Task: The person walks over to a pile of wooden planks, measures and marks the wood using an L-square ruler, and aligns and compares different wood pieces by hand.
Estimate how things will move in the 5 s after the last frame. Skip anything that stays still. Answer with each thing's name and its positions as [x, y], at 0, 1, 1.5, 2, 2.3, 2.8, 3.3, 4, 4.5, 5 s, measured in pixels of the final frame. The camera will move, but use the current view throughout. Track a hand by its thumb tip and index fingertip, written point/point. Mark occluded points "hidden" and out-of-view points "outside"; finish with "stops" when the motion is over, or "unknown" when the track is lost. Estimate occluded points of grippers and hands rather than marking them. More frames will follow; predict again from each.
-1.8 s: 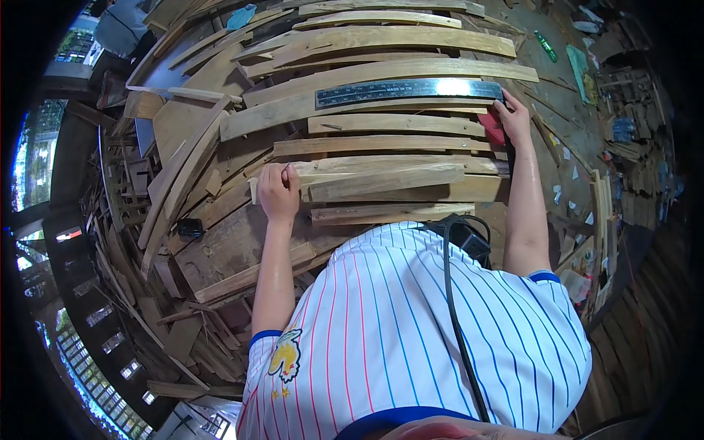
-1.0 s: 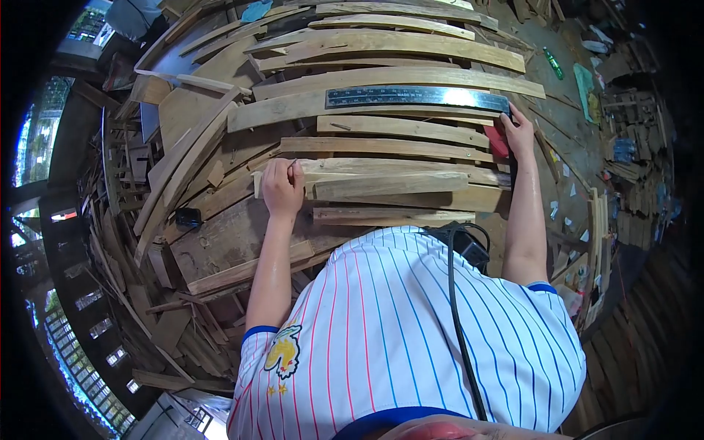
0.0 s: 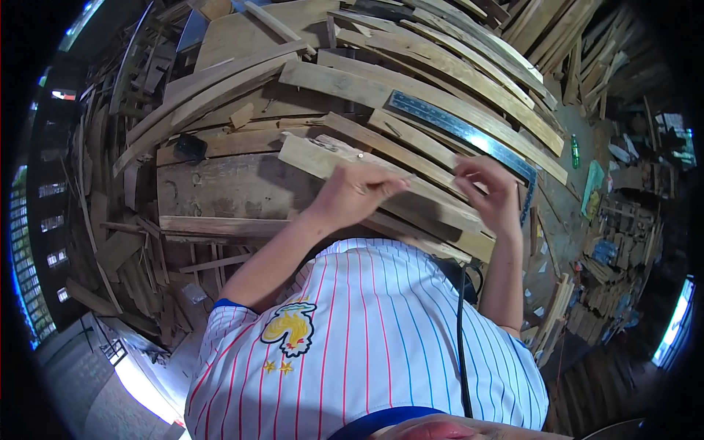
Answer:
small metal marking nail: [406, 178] [384, 161] [385, 144] [403, 91] [402, 91] [396, 89] [398, 88] [396, 92] stops
left hand: [400, 181]/[403, 179] [385, 170]/[385, 169] [374, 155]/[368, 157] [392, 140]/[376, 119] [398, 134]/[384, 112] stops
right hand: [457, 180]/[455, 166] [393, 161]/[388, 157] [388, 141]/[383, 137] [398, 90]/[398, 92] stops

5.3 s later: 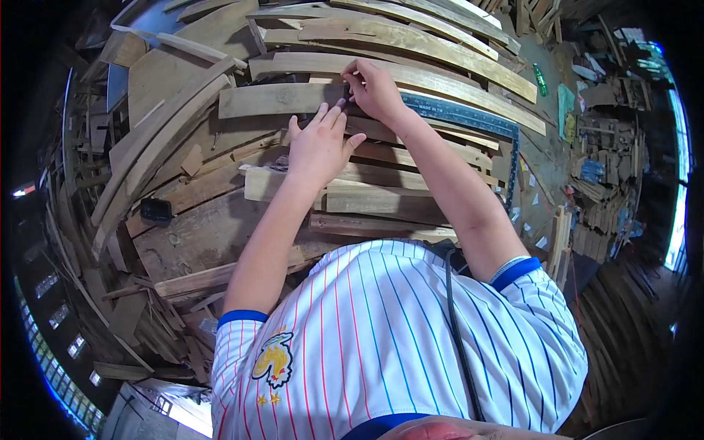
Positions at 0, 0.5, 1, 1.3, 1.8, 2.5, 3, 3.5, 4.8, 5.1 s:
metal L-square ruler: [442, 111] [443, 110] [451, 112] [457, 114] [451, 113] [374, 109] [362, 96] [353, 97] [336, 95] [325, 93]
small metal marking nail: [347, 79] [346, 88] [367, 67] hidden hidden hidden hidden hidden hidden hidden
left hand: [362, 137]/[340, 116] [362, 136]/[341, 114] [362, 138]/[343, 111] [358, 135]/[343, 109] [347, 98]/[338, 96] [242, 120]/[241, 119] [241, 109]/[240, 108] [242, 109]/[241, 106] [268, 113]/[263, 97] [263, 111]/[262, 95]
right hand: [350, 75]/[348, 72] [349, 85]/[348, 81] [364, 69]/[363, 71] [491, 112]/[483, 117] [522, 175]/[513, 182] [477, 167]/[473, 177] [397, 129]/[403, 126] [363, 109]/[365, 104] [350, 102]/[360, 97] [331, 76]/[339, 82]

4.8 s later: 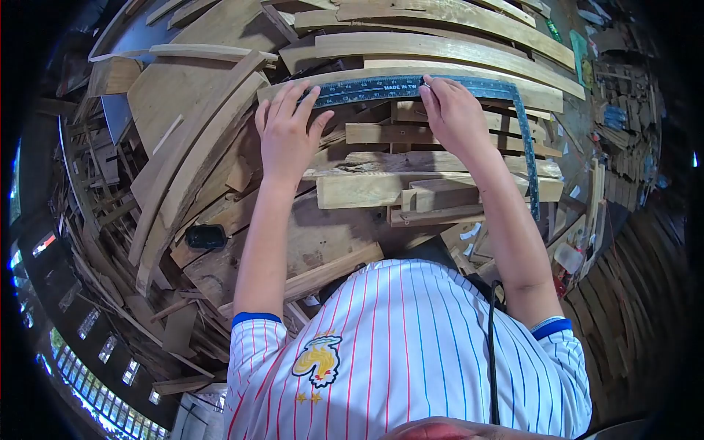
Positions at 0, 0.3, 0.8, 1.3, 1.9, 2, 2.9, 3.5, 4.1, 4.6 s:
metal L-square ruler: [416, 87] [409, 86] [423, 83] [414, 82] [415, 81] [413, 82] [419, 80] [421, 122] [442, 127] [167, 200]
small metal marking nail: hidden hidden [338, 74] [339, 76] [340, 75] [341, 74] [341, 69] hidden hidden [383, 258]
left hand: [329, 111]/[318, 93] [321, 109]/[315, 90] [319, 111]/[314, 91] [319, 110]/[315, 91] [319, 110]/[314, 89] [320, 110]/[315, 90] [322, 110]/[316, 91] [334, 164]/[322, 137] [346, 206]/[330, 191] [220, 273]/[213, 278]
right hand: [424, 90]/[429, 82] [408, 65]/[410, 69] [341, 74]/[338, 68] [337, 83]/[339, 78] [336, 83]/[340, 80] [336, 81]/[340, 78] [337, 74]/[344, 72] [430, 107]/[431, 102] [460, 217]/[460, 218] [392, 263]/[392, 255]

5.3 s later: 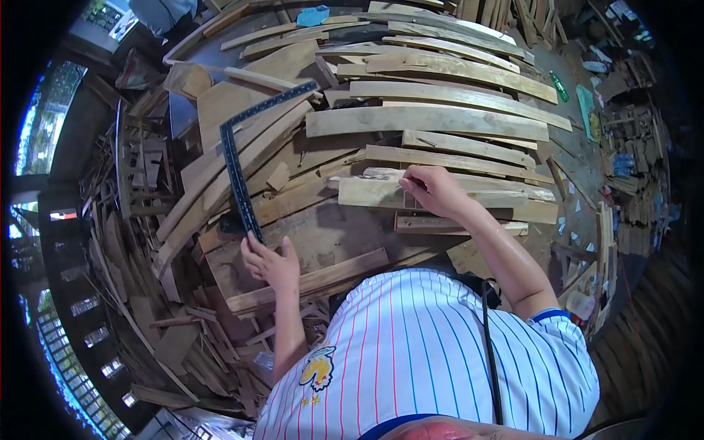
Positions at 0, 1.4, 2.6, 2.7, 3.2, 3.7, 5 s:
metal L-square ruler: [234, 170] [239, 186] stops
long pale wooden plank: [438, 119] [438, 119] [438, 119] [438, 119] [438, 119] [438, 119] [494, 128]
small metal marking nail: [403, 185] [368, 110] [362, 116] [362, 114] [362, 120] [365, 129] [527, 168]
left hand: [283, 241]/[249, 236] [350, 133]/[338, 109] unknown
right hand: [402, 184]/[407, 185] [360, 115]/[365, 112] [361, 123]/[367, 124] [360, 119]/[366, 120] [359, 122]/[366, 123] [362, 132]/[368, 133] [524, 167]/[522, 163]

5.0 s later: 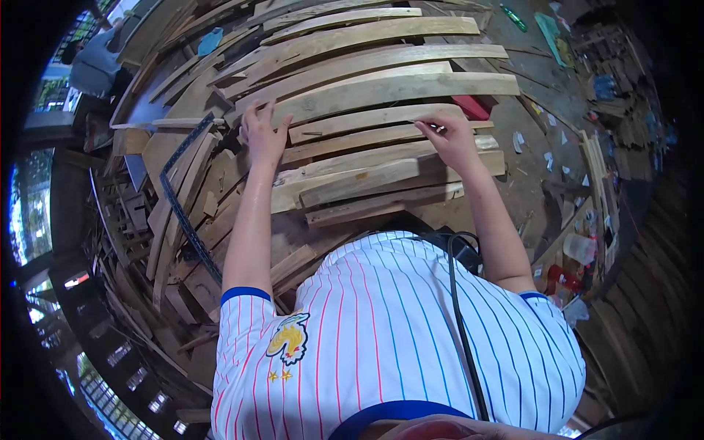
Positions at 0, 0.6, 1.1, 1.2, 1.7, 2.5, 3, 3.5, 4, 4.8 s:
left hand: [296, 121]/[276, 103] [279, 130]/[255, 118] [280, 131]/[254, 118] [279, 131]/[254, 119] [283, 152]/[256, 144] [283, 151]/[253, 144] [287, 153]/[258, 145] [114, 201]/[64, 184] [139, 281]/[79, 261] unknown
right hand: [418, 124]/[417, 120] [416, 101]/[416, 98] [417, 110]/[411, 98] [417, 112]/[415, 108] [416, 115]/[412, 106] [415, 117]/[416, 116] [413, 105]/[412, 103] [413, 107]/[412, 104] [415, 105]/[414, 103] [416, 109]/[411, 84]

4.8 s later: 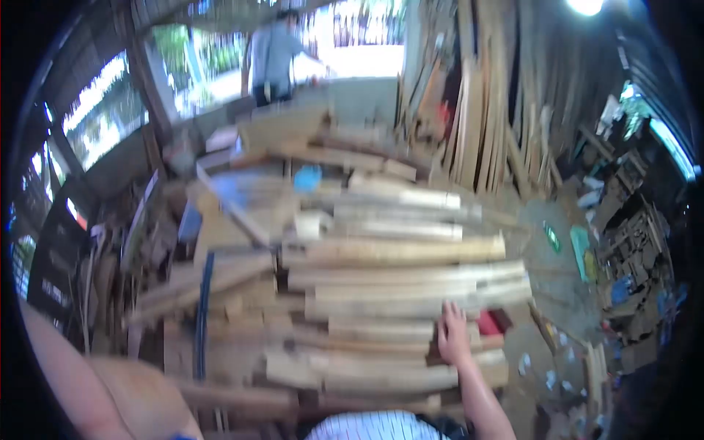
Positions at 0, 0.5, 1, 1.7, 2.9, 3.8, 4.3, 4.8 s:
long pale wooden plank: [424, 302] [405, 232] [422, 299] [425, 302] [417, 304] [413, 302] [421, 302] [421, 302]
right hand: [443, 325]/[447, 303] [498, 224]/[502, 208] [440, 322]/[441, 320] [442, 322]/[442, 321] [352, 306]/[354, 302] [347, 304]/[347, 301] [358, 320]/[358, 296] [404, 388]/[385, 369]

